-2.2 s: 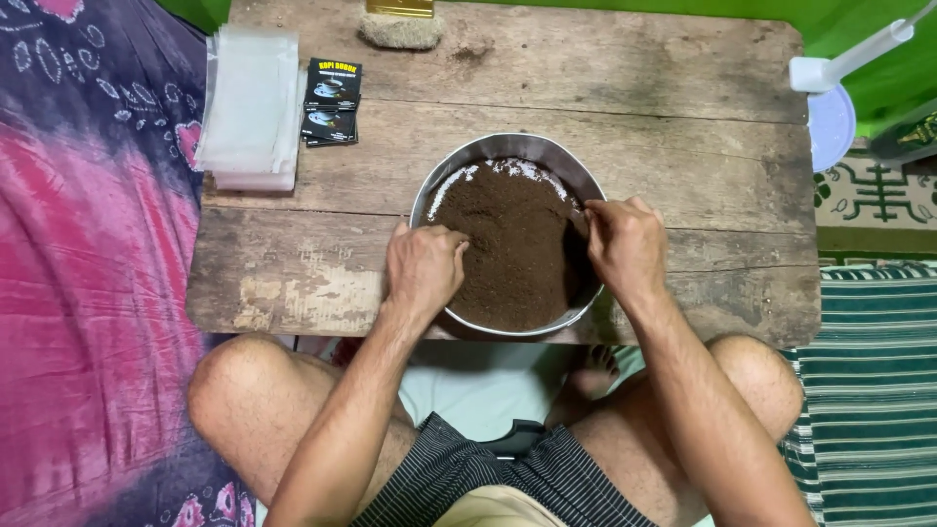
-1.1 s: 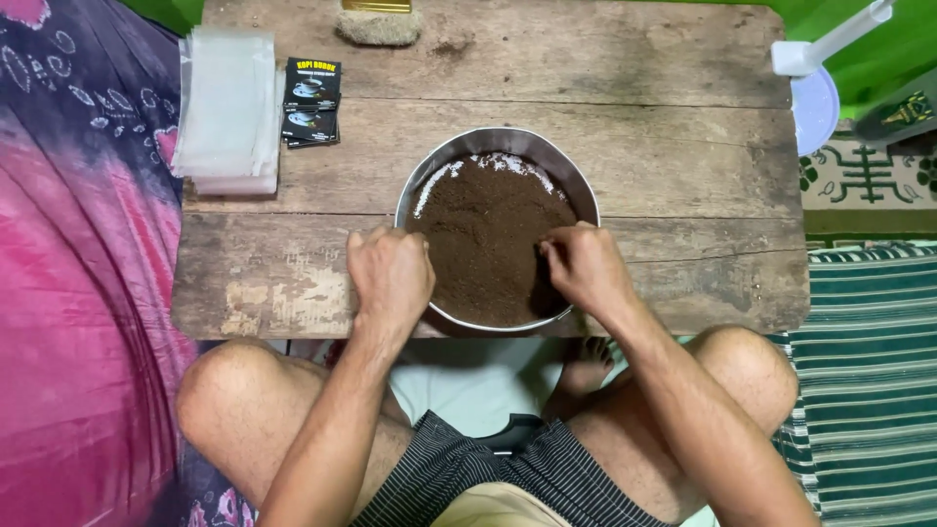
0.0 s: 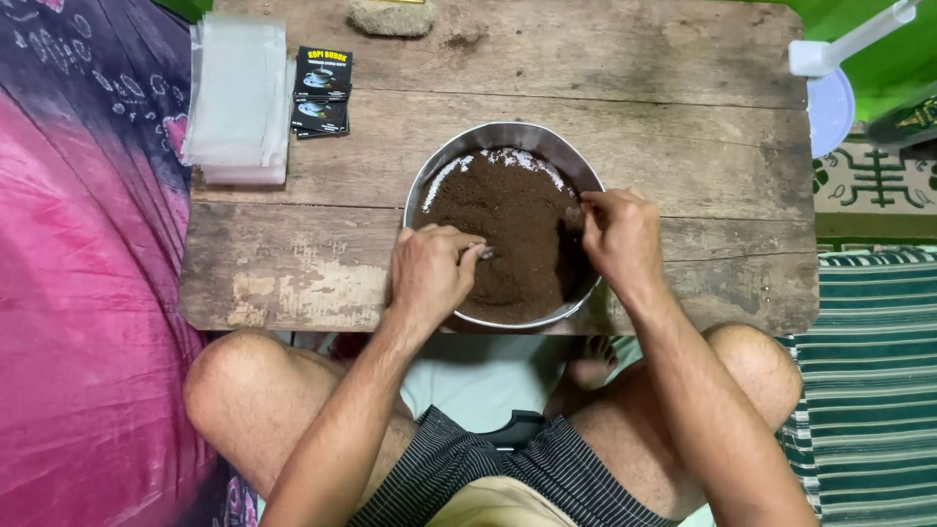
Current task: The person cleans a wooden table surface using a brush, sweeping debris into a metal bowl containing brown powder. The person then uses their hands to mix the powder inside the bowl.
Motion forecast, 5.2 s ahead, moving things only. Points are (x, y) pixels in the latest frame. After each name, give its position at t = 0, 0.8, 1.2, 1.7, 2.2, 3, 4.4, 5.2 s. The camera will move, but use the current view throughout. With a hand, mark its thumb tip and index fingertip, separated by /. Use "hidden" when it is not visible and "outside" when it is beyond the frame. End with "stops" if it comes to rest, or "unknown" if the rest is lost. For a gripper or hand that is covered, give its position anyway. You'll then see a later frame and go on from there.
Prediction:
small clear plastic spoon: (575, 215) (551, 211) (545, 214) (540, 185) (518, 160) (503, 157) (432, 210) (456, 178)
small shiny spoon: (482, 252) (467, 238) (463, 225) (466, 213) (462, 205) (454, 197) (400, 186) (399, 186)
left hand: (470, 253)/(476, 248) (466, 241)/(469, 238) (458, 230)/(461, 227) (461, 213)/(464, 210) (457, 209)/(462, 205) (448, 201)/(453, 197) (410, 184)/(412, 178) (409, 183)/(413, 177)
right hand: (590, 212)/(581, 204) (570, 213)/(563, 204) (561, 216)/(552, 209) (559, 187)/(548, 179) (543, 156)/(542, 150) (522, 166)/(512, 161) (441, 216)/(435, 219) (472, 190)/(464, 191)

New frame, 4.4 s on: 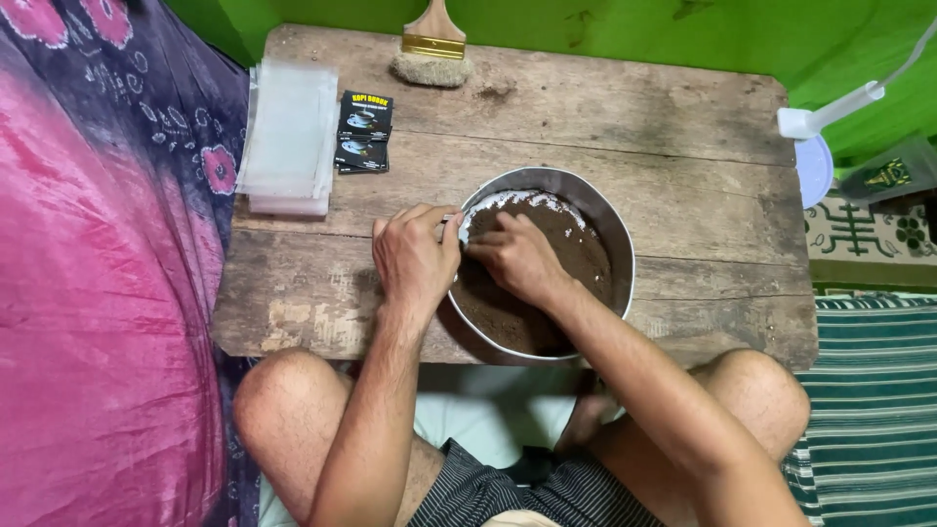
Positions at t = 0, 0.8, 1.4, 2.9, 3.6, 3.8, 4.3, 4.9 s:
small clear plastic spoon: (467, 246) (492, 217) (513, 258) (523, 255) (482, 267) (486, 250) (497, 246) (498, 266)
small shiny spoon: (445, 222) (445, 223) (453, 233) (470, 230) (455, 234) (455, 234) (455, 233) (469, 229)
left hand: (454, 221)/(456, 216) (455, 221)/(459, 215) (464, 229)/(467, 224) (474, 233)/(476, 226) stops
right hand: (476, 251)/(469, 254) (506, 229)/(498, 229) (537, 269)/(530, 269) (543, 246)/(537, 237) (494, 259)/(491, 251) (497, 247)/(493, 240) (509, 243)/(507, 236) (514, 260)/(514, 254)

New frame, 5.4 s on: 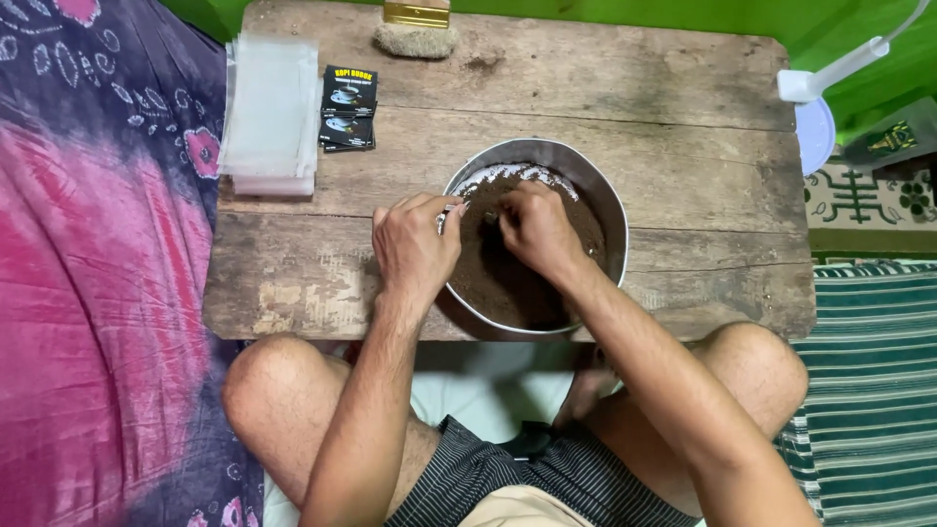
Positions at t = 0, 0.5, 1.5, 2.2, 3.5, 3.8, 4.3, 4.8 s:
small clear plastic spoon: (493, 218) (474, 226) (591, 231) (589, 253) (591, 260) (571, 251) (584, 240) (571, 238)
small shiny spoon: (448, 212) (450, 209) (471, 238) (470, 244) (468, 248) (495, 255) (474, 251) (468, 247)
left hand: (457, 211)/(459, 205) (456, 209)/(458, 203) (472, 253)/(472, 257) (470, 255)/(470, 256) (468, 261)/(469, 261) (488, 253)/(492, 250) (464, 252)/(468, 248) (461, 245)/(464, 242)
right hand: (504, 216)/(502, 212) (481, 226)/(477, 218) (603, 234)/(603, 230) (595, 245)/(601, 244) (602, 255)/(598, 258) (583, 244)/(579, 241) (600, 236)/(594, 232) (583, 236)/(575, 234)

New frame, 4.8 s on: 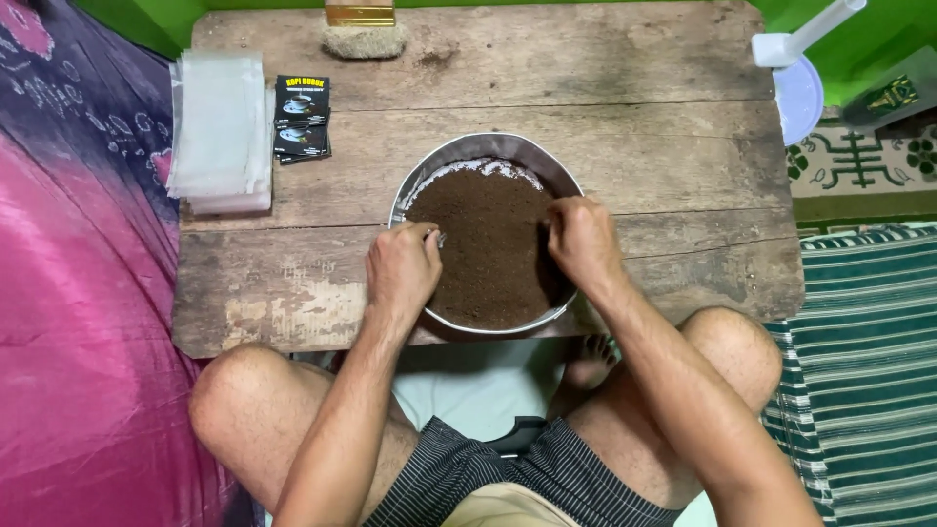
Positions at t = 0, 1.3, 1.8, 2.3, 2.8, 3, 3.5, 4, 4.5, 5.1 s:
small clear plastic spoon: (546, 222) (546, 231) (528, 241) (534, 226) (512, 244) (522, 227) (508, 231) (522, 218) (539, 201) (510, 217)
left hand: (431, 238)/(436, 235) (426, 254)/(430, 249) (443, 256)/(446, 254) (442, 249)/(445, 246) (438, 249)/(441, 245) (434, 248)/(438, 245) (433, 248)/(437, 244) (430, 247)/(433, 242) (429, 245)/(431, 240) (436, 247)/(439, 243)
right hand: (558, 219)/(550, 218) (564, 223)/(558, 218) (536, 234)/(530, 232) (547, 218)/(541, 213) (519, 238)/(514, 234) (536, 222)/(530, 215) (518, 227)/(512, 218) (545, 209)/(539, 199) (558, 194)/(554, 187) (525, 211)/(518, 205)

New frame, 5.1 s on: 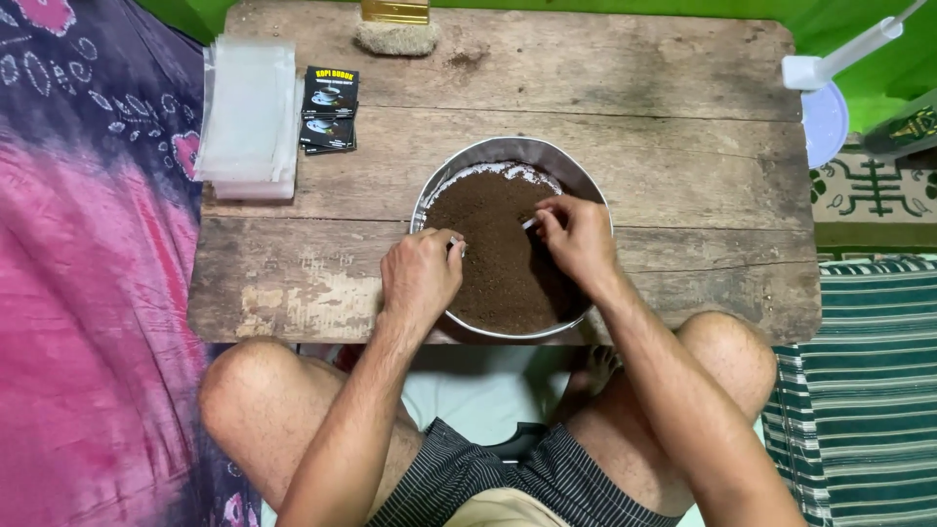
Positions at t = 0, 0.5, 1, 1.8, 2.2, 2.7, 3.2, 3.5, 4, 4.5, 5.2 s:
small clear plastic spoon: (530, 222) (554, 226) (523, 253) (544, 257) (550, 257) (578, 258) (568, 260) (551, 270) (568, 262) (532, 266) (526, 308)
small shiny spoon: (460, 244) (455, 240) (458, 239) (474, 255) (476, 253) (457, 263) (471, 271) (480, 276) (475, 261) (500, 292) (482, 298)
left hand: (454, 250)/(457, 245) (452, 247)/(455, 241) (455, 247)/(458, 242) (473, 266)/(477, 268) (473, 261)/(474, 263) (450, 265)/(451, 270) (453, 289)/(451, 295) (478, 286)/(478, 288) (468, 267)/(474, 261) (495, 287)/(494, 295) (479, 291)/(474, 288)
right hand: (546, 217)/(539, 210) (574, 218)/(568, 211) (528, 249)/(522, 243) (551, 254)/(547, 251) (559, 253)/(555, 248) (593, 246)/(591, 243) (581, 275)/(579, 274) (555, 264)/(549, 269) (586, 262)/(582, 253) (555, 269)/(555, 267) (545, 311)/(544, 308)

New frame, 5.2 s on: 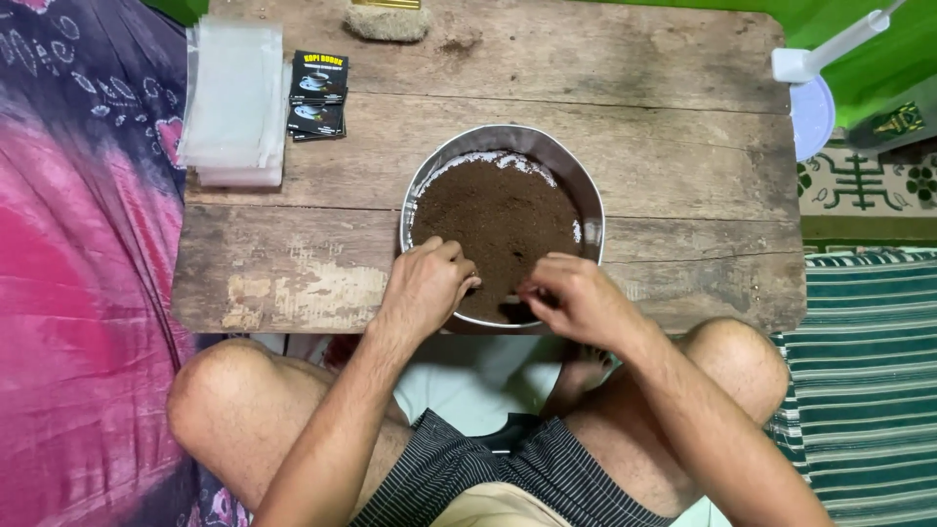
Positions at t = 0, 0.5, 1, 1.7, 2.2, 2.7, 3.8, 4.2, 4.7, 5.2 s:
small clear plastic spoon: (515, 297) (507, 303) (519, 307) (526, 258) (502, 278) (506, 296) (559, 260) (538, 279) (533, 282) (532, 283)
small shiny spoon: (471, 288) (471, 287) (480, 292) (487, 267) (468, 278) (470, 283) (435, 265) (462, 274) (468, 280) (455, 276)
left hand: (469, 281)/(463, 278) (467, 289)/(464, 284) (473, 287)/(470, 287) (478, 273)/(477, 270) (459, 280)/(461, 275) (465, 288)/(460, 284) (436, 273)/(430, 273) (462, 285)/(461, 286) (465, 292)/(459, 294) (453, 285)/(447, 287)
right hand: (534, 300)/(533, 296) (521, 301)/(521, 300) (534, 303)/(532, 303) (541, 261)/(547, 261) (516, 276)/(519, 275) (520, 293)/(520, 290) (566, 259)/(571, 262) (546, 275)/(544, 281) (535, 291)/(538, 295) (537, 283)/(538, 287)

